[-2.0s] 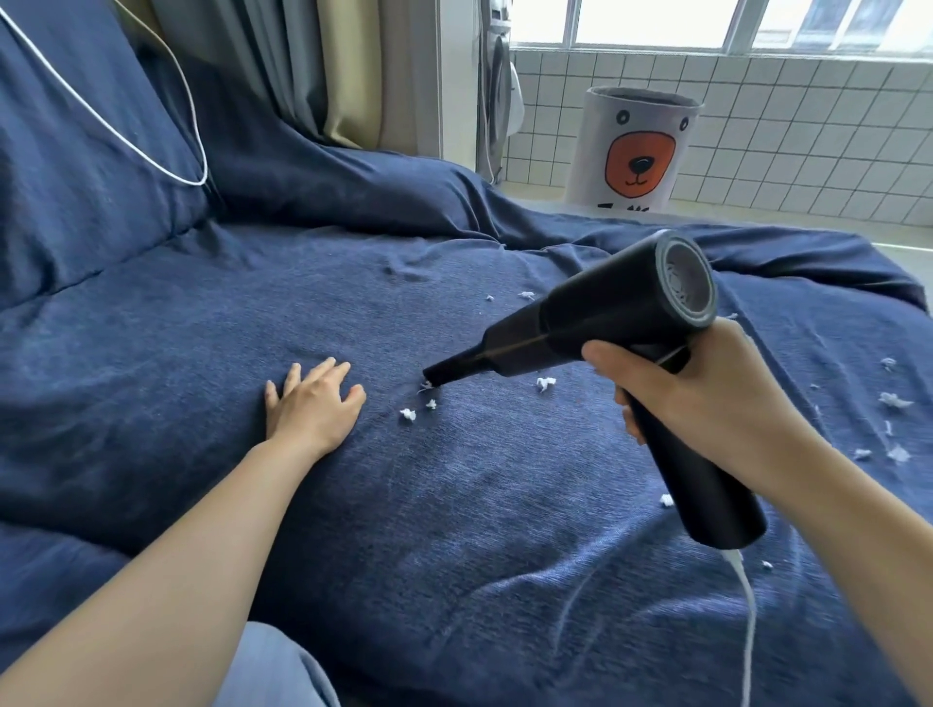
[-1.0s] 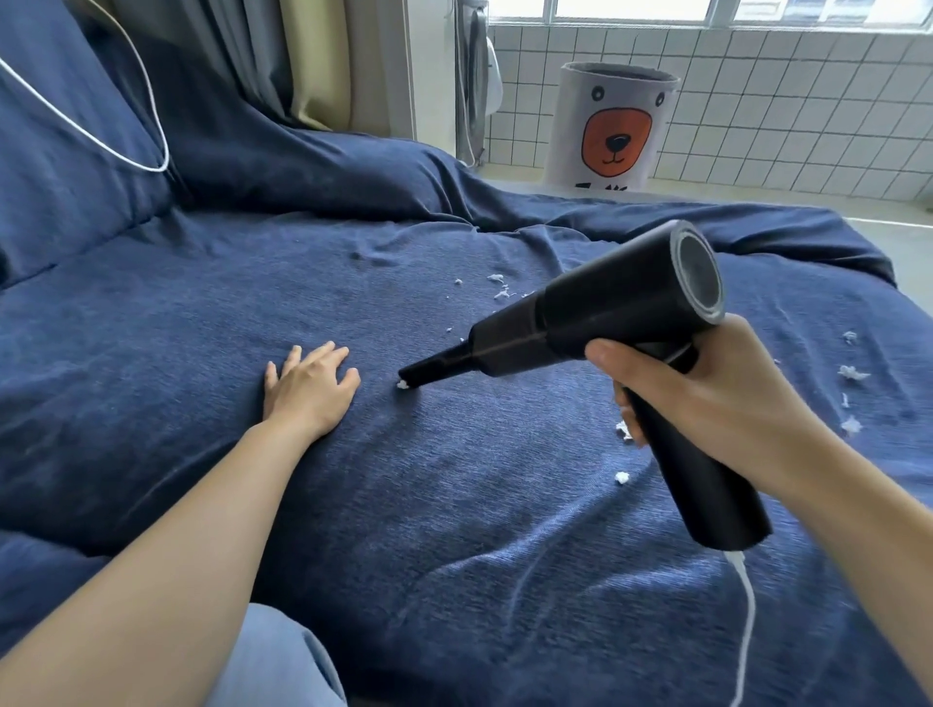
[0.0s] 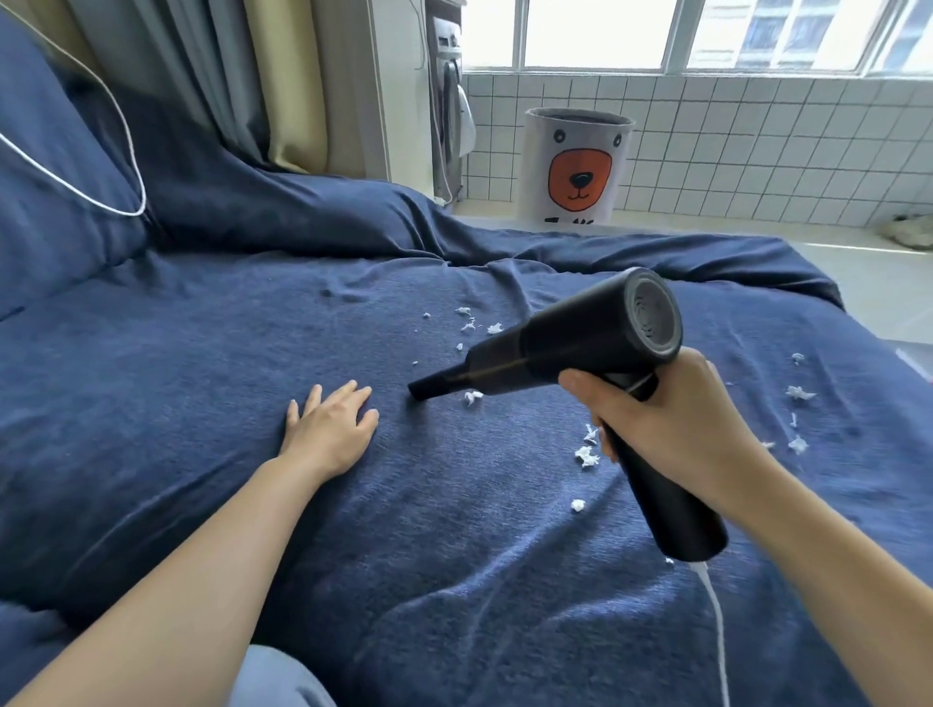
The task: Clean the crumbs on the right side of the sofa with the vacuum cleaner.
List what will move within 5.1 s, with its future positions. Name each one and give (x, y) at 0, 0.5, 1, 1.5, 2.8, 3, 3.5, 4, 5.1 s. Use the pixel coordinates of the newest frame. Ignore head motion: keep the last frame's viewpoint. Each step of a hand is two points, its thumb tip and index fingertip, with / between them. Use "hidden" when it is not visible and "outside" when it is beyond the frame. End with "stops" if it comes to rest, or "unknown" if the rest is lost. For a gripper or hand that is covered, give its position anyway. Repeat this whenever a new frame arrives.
black handheld vacuum cleaner: (595, 335) (535, 314) (520, 297) (528, 280) (605, 290) (600, 293) (625, 307) (680, 324) (794, 339)
left hand: (373, 406)/(367, 383) (382, 405)/(373, 380) (408, 397)/(398, 372) (419, 391)/(406, 364) (417, 394)/(406, 368) (417, 395)/(406, 369) (416, 395)/(406, 370) (444, 402)/(432, 375) (486, 417)/(463, 389)
right hand: (563, 373)/(600, 413) (510, 341)/(543, 372) (495, 318)/(517, 341) (505, 294)/(519, 319) (583, 302)/(605, 340) (572, 310)/(593, 350) (598, 330)/(623, 368) (650, 359)/(689, 406) (766, 366)/(797, 409)

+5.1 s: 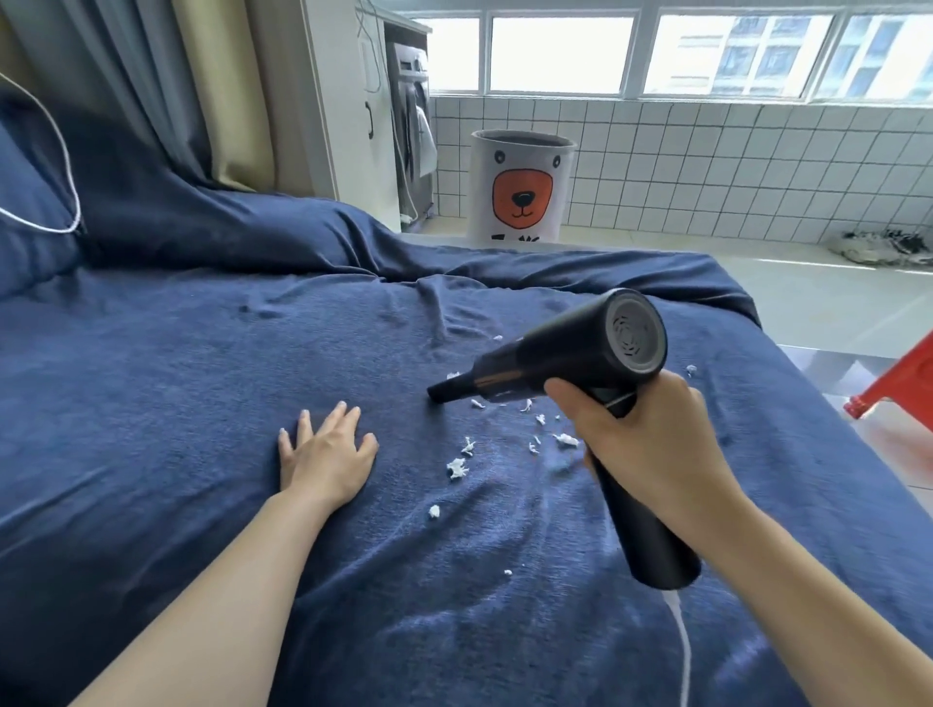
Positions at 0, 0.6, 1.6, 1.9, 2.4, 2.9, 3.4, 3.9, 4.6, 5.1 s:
black handheld vacuum cleaner: (580, 351) (613, 327) (640, 323) (657, 334) (656, 350) (672, 378) (684, 410) (765, 480) (876, 498) outside
left hand: (369, 430)/(355, 403) (426, 422)/(414, 389) (428, 418)/(414, 388) (425, 419)/(414, 390) (422, 426)/(411, 397) (423, 430)/(414, 400) (420, 455)/(416, 424) (404, 475)/(405, 444) (428, 460)/(423, 432) (493, 454)/(481, 429)
right hand: (552, 377)/(588, 418) (590, 347)/(625, 370) (617, 338)/(644, 365) (631, 352)/(663, 375) (630, 374)/(661, 416) (648, 408)/(684, 444) (663, 454)/(699, 505) (746, 544)/(776, 591) (834, 556)/(891, 614) outside

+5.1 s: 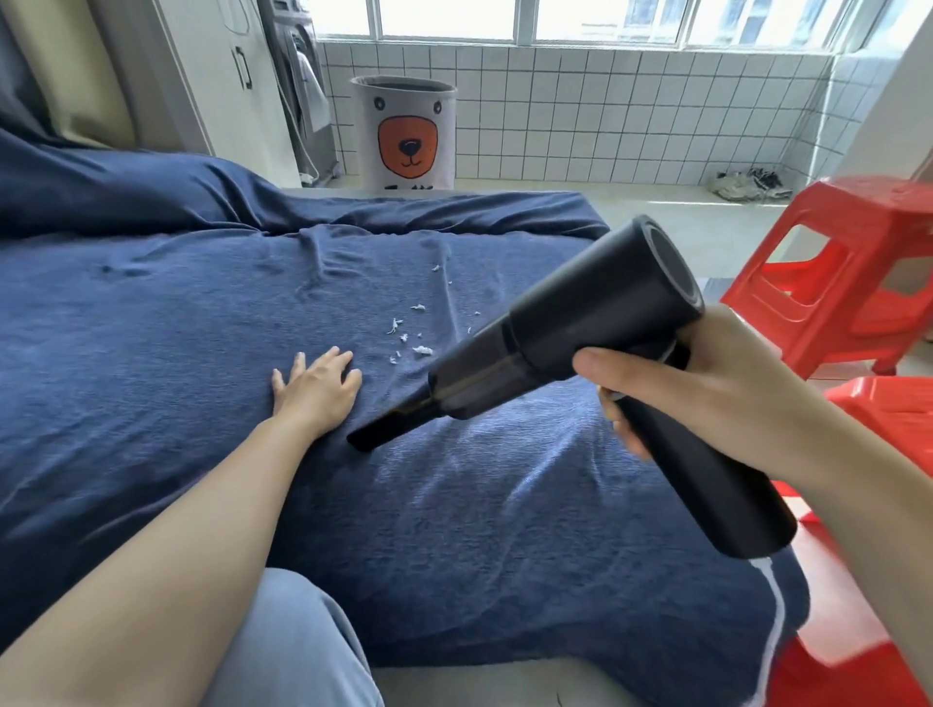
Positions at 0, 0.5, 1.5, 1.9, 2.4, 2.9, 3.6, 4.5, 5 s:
black handheld vacuum cleaner: (595, 315) (591, 292) (529, 267) (512, 257) (514, 247) (490, 218) (538, 220) (618, 219) (609, 226)
left hand: (355, 368)/(348, 351) (364, 370)/(357, 350) (375, 362)/(365, 341) (381, 358)/(370, 335) (394, 352)/(382, 330) (412, 343)/(402, 318) (415, 344)/(405, 318) (430, 350)/(424, 330) (428, 359)/(425, 338)
right hand: (574, 356)/(619, 398) (569, 320)/(600, 368) (508, 292)/(538, 331) (490, 281)/(517, 322) (496, 262)/(520, 292) (473, 228)/(496, 258) (517, 233)/(541, 266) (596, 231)/(623, 258) (587, 247)/(625, 281)

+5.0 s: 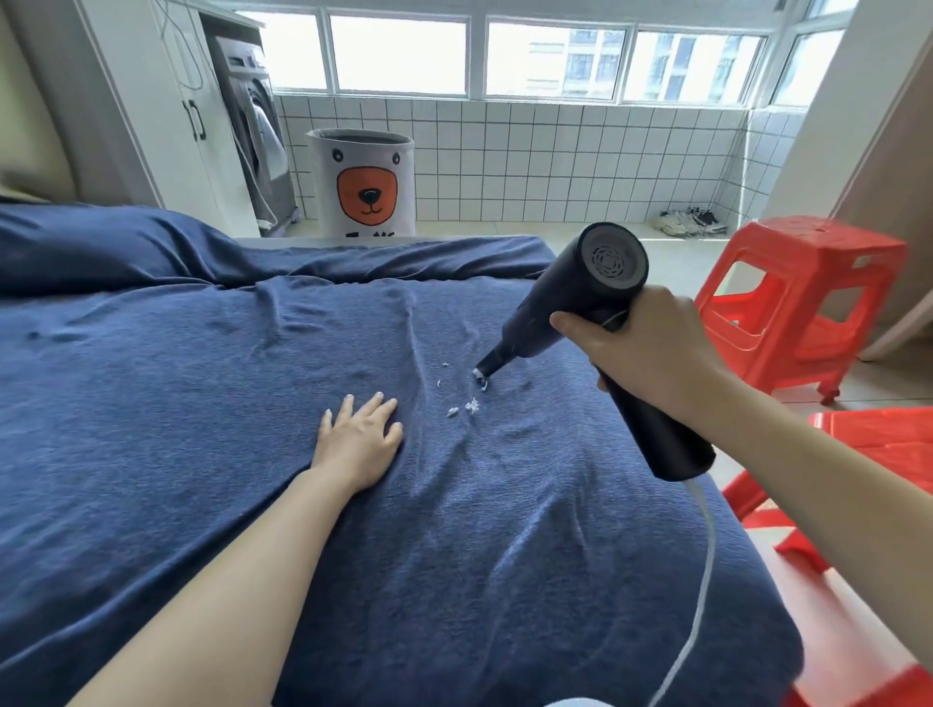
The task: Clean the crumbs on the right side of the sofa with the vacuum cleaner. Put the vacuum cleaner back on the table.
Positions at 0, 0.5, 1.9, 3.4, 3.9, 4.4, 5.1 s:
black handheld vacuum cleaner: (576, 289) (516, 296) (580, 319) (527, 255) outside outside hidden
left hand: (398, 419)/(393, 395) (394, 428)/(392, 401) (399, 432)/(391, 408) (419, 354)/(420, 326) (545, 69)/(535, 15) outside unknown
right hand: (556, 309)/(596, 342) (496, 313)/(529, 343) (556, 346)/(595, 381) (511, 268)/(526, 289) outside outside unknown

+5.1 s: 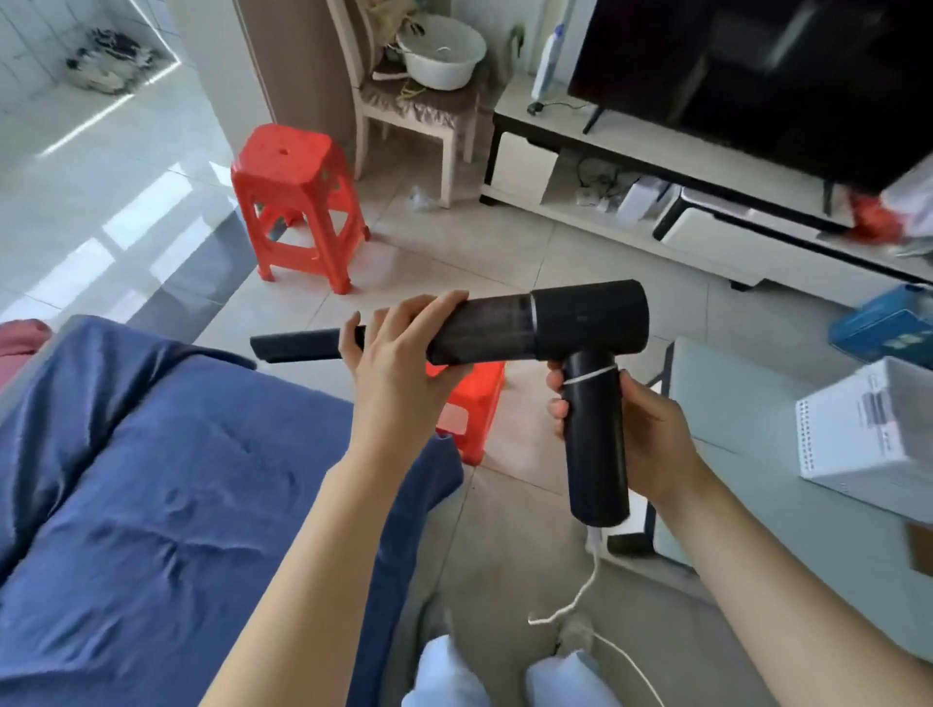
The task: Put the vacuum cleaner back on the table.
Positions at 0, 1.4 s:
black handheld vacuum cleaner: (561, 327) (822, 497)
left hand: (468, 359)/(458, 293) (770, 484)/(788, 458)
right hand: (577, 372)/(528, 370) (811, 515)/(815, 523)

